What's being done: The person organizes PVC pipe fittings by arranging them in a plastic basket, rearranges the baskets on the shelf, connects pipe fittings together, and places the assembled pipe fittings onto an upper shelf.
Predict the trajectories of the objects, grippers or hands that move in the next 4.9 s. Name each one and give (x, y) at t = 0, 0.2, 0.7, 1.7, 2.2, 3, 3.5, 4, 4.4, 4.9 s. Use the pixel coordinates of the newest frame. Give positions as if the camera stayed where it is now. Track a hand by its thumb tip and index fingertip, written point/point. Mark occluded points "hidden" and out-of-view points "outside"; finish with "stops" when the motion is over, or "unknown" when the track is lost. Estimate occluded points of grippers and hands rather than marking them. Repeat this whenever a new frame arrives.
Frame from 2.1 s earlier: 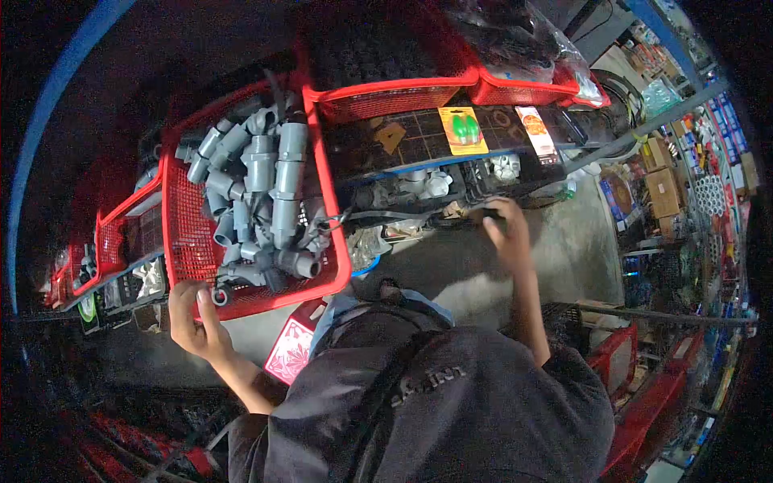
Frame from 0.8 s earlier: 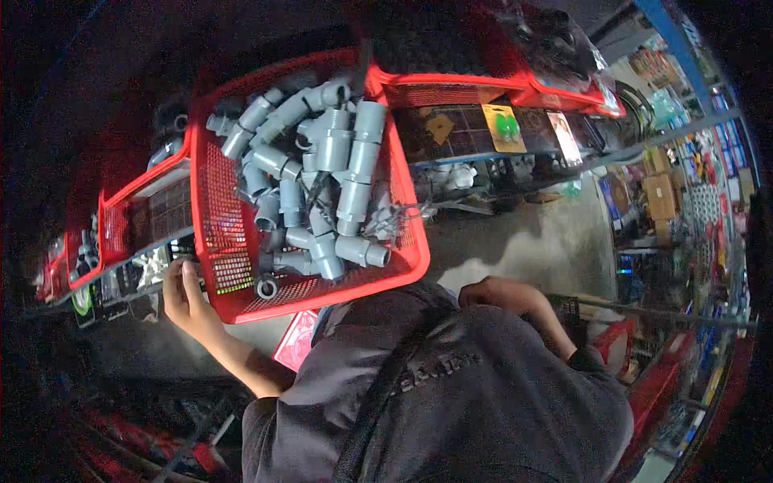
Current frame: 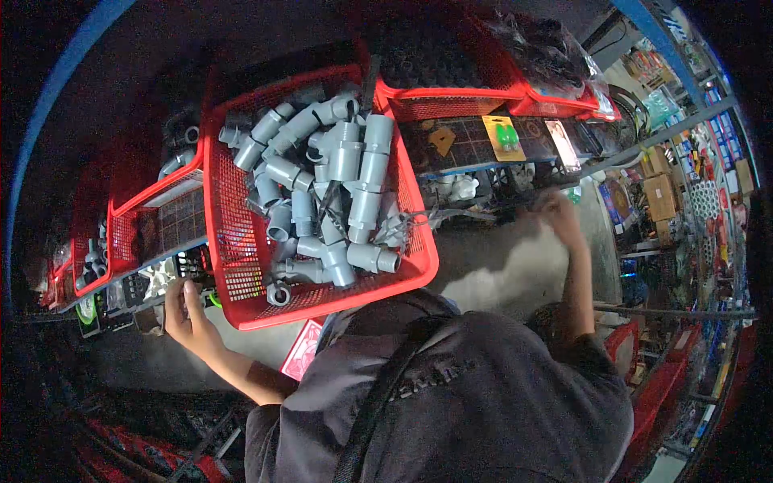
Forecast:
left hand: (184, 283)/(182, 276) (184, 292)/(178, 283) (166, 293)/(169, 288) unknown
right hand: (539, 212)/(538, 197) (562, 154)/(570, 149) (608, 122)/(609, 120) unknown

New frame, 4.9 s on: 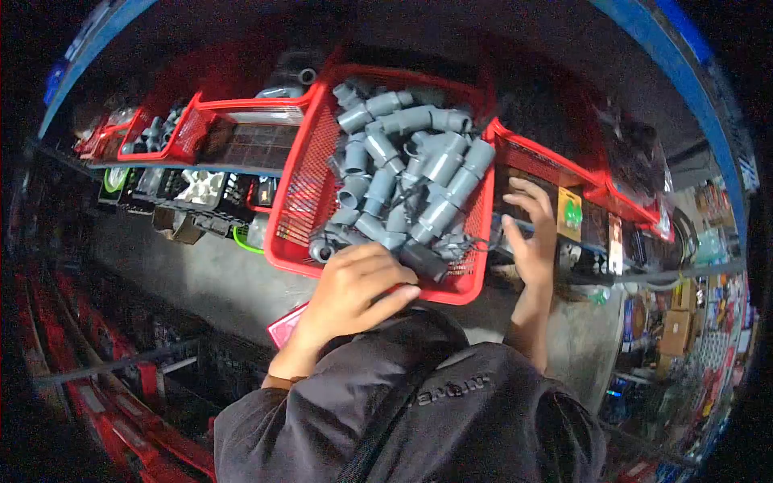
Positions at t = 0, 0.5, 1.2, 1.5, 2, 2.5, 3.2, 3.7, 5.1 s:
bundle of grey PVC pipe fittings: (449, 179) (432, 185) (420, 177) (431, 167) (428, 160) (444, 162) (473, 158) (464, 158) (490, 154)
left hand: (414, 292)/(407, 281) (380, 254)/(374, 231) (393, 230)/(386, 173) (381, 213)/(391, 160) (372, 205)/(382, 155) (390, 232)/(392, 142) (421, 236)/(415, 119) (410, 240)/(409, 121) (436, 238)/(434, 110)
right hand: (506, 218)/(508, 196) (464, 173)/(410, 156) (462, 195)/(446, 142) (460, 183)/(457, 124) (465, 180)/(465, 115) (500, 177)/(500, 108) (528, 170)/(562, 95) (521, 170)/(552, 91) (547, 169)/(594, 86)

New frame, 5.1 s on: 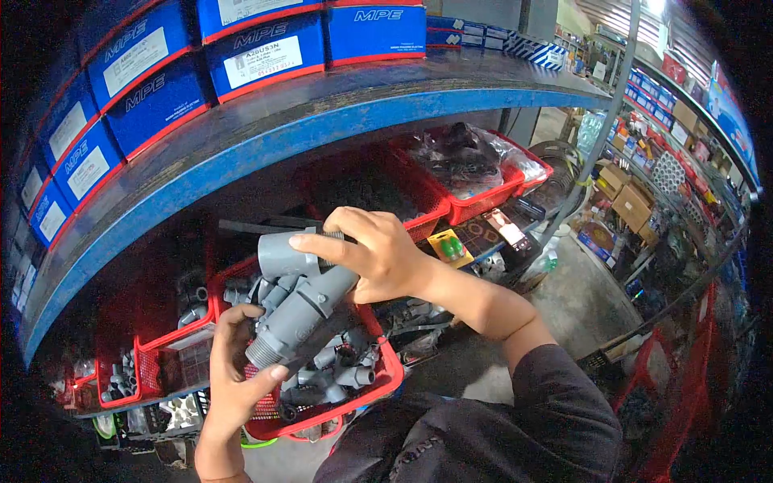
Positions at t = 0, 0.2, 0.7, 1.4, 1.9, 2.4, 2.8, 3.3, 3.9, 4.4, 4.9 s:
bundle of grey PVC pipe fittings: (298, 304) (298, 301) (284, 296) (269, 205) (426, 63) (516, 43) (514, 27) (491, 39) (508, 50) (510, 51) (516, 58)
left hand: (286, 372)/(254, 308) (286, 368)/(252, 304) (266, 367)/(236, 297) (239, 293)/(205, 195) (378, 25)/(352, 5) outside outside (482, 21)/(447, 20) (519, 59)/(495, 36) (524, 71)/(499, 36) (531, 78)/(502, 34)
right hand: (338, 281)/(294, 239) (335, 275)/(295, 233) (323, 265)/(282, 217) (344, 170)/(281, 75) (464, 36)/outside (540, 21)/outside (529, 9)/outside (509, 35)/(500, 13) (503, 41)/(495, 28) (506, 31)/(508, 24) (525, 68)/(513, 41)

